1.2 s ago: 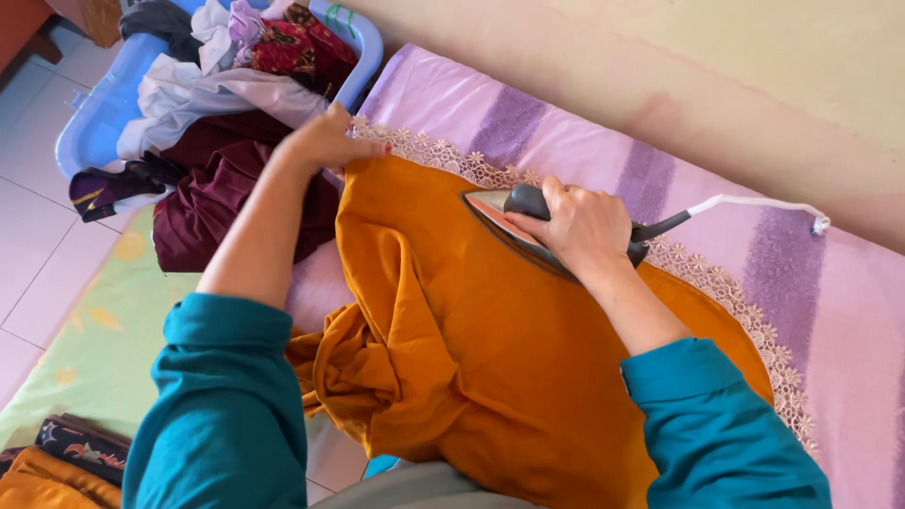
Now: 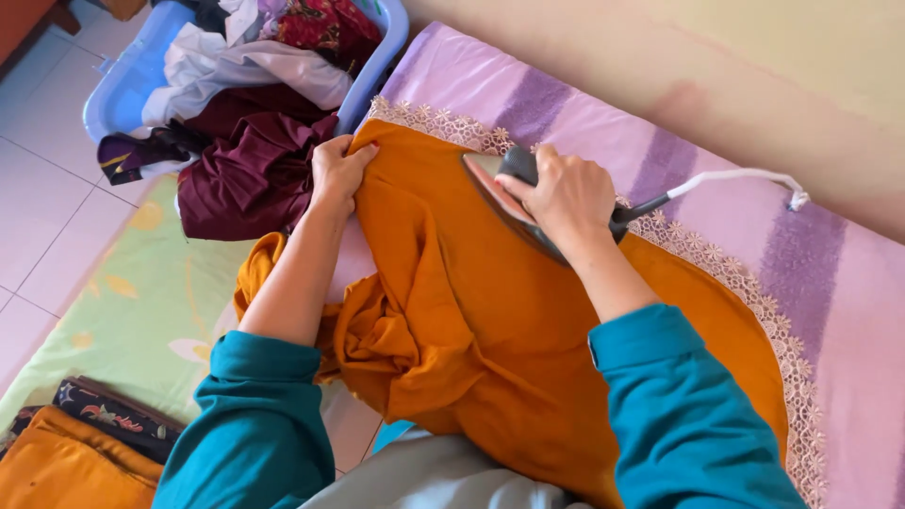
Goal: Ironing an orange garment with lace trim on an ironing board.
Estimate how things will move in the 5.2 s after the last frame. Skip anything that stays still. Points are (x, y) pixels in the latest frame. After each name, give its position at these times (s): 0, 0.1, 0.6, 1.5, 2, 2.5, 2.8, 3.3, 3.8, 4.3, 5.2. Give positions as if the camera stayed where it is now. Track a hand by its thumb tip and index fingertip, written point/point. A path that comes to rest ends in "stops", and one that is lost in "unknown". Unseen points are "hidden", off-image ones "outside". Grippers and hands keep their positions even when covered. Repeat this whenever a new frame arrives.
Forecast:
grey electric iron: (540, 202) (522, 231) (500, 242) (637, 276) (704, 368) (546, 223) (526, 329) (550, 249) (663, 272) (684, 409) (499, 221)
orange garment with lace trim: (516, 318) (514, 323) (515, 342) stops
left hand: (373, 149)/(368, 146) (370, 149)/(365, 145) (459, 298)/(453, 286) (475, 338)/(478, 280) (498, 326)/(483, 263) (433, 330)/(414, 274) (414, 330)/(394, 270) (417, 327)/(398, 269) (427, 313)/(404, 259) (584, 298)/(603, 244) (385, 215)/(389, 176)
right hand: (497, 187)/(543, 178) (478, 225)/(527, 210) (461, 234)/(504, 216) (596, 251)/(651, 247) (667, 341)/(727, 346) (502, 210)/(550, 195) (485, 324)/(535, 303) (504, 232)/(553, 224) (613, 252)/(673, 249) (645, 390)/(705, 389) (456, 206)/(496, 193)

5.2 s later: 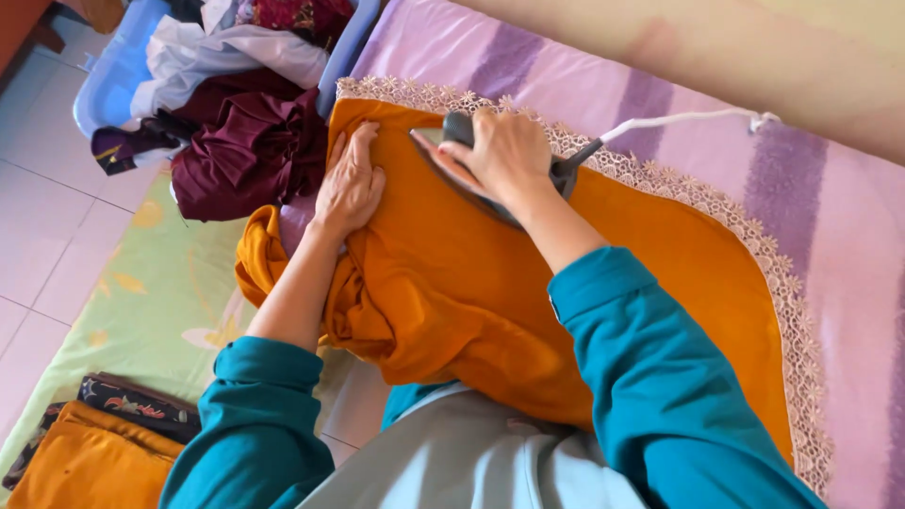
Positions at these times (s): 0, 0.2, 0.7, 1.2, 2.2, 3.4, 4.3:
grey electric iron: (489, 167) (512, 271) (565, 197) (689, 238) (699, 295) (896, 317) outside
orange garment with lace trim: (509, 276) (509, 276) (509, 276) (509, 276) (510, 265) (548, 308) (537, 305)
left hand: (378, 176)/(378, 136) (386, 179)/(384, 139) (407, 172)/(391, 139) (535, 232)/(524, 180) (364, 317)/(338, 306) (361, 340)/(327, 294) (356, 278)/(379, 226)
right hand: (445, 156)/(484, 140) (471, 268)/(515, 249) (518, 186)/(562, 165) (631, 215)/(686, 205) (631, 281)/(686, 266) (882, 257)/outside (780, 453)/(793, 435)

